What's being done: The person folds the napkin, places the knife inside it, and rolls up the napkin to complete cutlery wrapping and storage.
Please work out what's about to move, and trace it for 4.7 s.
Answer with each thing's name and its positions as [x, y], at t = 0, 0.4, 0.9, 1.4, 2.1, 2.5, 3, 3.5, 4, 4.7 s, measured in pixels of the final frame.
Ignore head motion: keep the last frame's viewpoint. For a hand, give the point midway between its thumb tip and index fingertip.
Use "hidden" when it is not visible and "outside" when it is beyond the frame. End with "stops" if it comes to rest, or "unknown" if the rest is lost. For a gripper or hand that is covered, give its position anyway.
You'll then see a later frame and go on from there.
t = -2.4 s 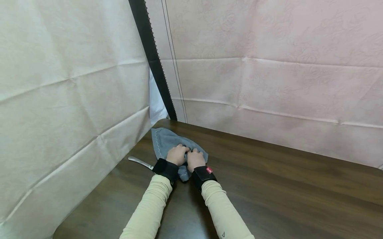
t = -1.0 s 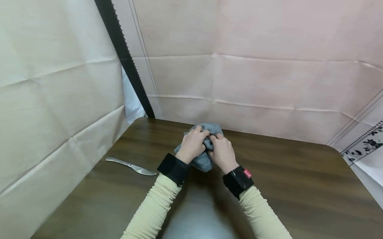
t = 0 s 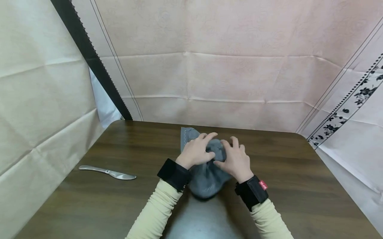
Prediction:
blue-gray cloth napkin with white stitching: [206, 165] [208, 168] [208, 165] [208, 165] [204, 166] [204, 167] [199, 168] [201, 168] [207, 166] [210, 165]
left hand: [213, 143] [209, 141] [188, 162] [185, 164] [173, 161] stops
right hand: [217, 151] [218, 153] [224, 178] [225, 189] [229, 193] [233, 153] [212, 153] [219, 150] [246, 151] [257, 152]

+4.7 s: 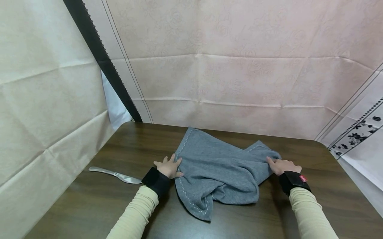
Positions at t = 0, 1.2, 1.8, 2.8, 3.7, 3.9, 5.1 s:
left hand: [181, 167] [175, 173] [175, 173] [175, 173] [203, 183] [205, 190] [210, 199]
right hand: [271, 160] [272, 162] [251, 152] unknown

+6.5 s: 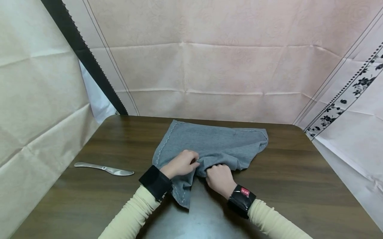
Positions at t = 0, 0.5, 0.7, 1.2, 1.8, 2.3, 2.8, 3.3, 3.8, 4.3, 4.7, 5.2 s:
blue-gray cloth napkin with white stitching: [205, 152] [207, 154] [207, 153] [208, 153] [210, 156] [212, 158] [213, 175] [216, 177] [215, 176] [213, 177] stops
left hand: [195, 164] [213, 168] [211, 163] [205, 162] [199, 157] [198, 161] [201, 197] [184, 159] [174, 165] [171, 162] unknown
right hand: [210, 178] [219, 168] [217, 166] [229, 167] [258, 167] [282, 182] [281, 231] [257, 196] [259, 194] [273, 199] [272, 179] [248, 164]

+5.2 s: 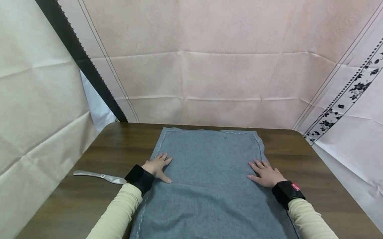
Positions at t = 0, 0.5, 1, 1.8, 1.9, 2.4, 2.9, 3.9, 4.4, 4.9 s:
right hand: [248, 170] [250, 169] [235, 155] [238, 157] [240, 160] [249, 174] [249, 170] stops

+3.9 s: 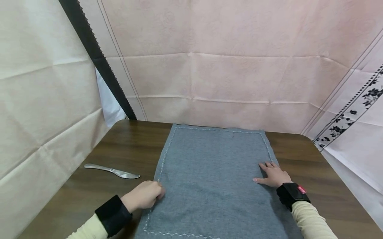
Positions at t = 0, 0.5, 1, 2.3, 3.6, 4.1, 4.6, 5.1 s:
blue-gray cloth napkin with white stitching: [217, 178] [217, 177] [217, 177] [220, 178] [221, 179] [223, 178] stops
left hand: [153, 197] [149, 220] [154, 232] [182, 195] [188, 203] [190, 205] [191, 207] [193, 209]
right hand: [255, 173] [255, 173] [255, 173] [182, 199] [201, 180] [209, 175] [217, 169] [223, 162]

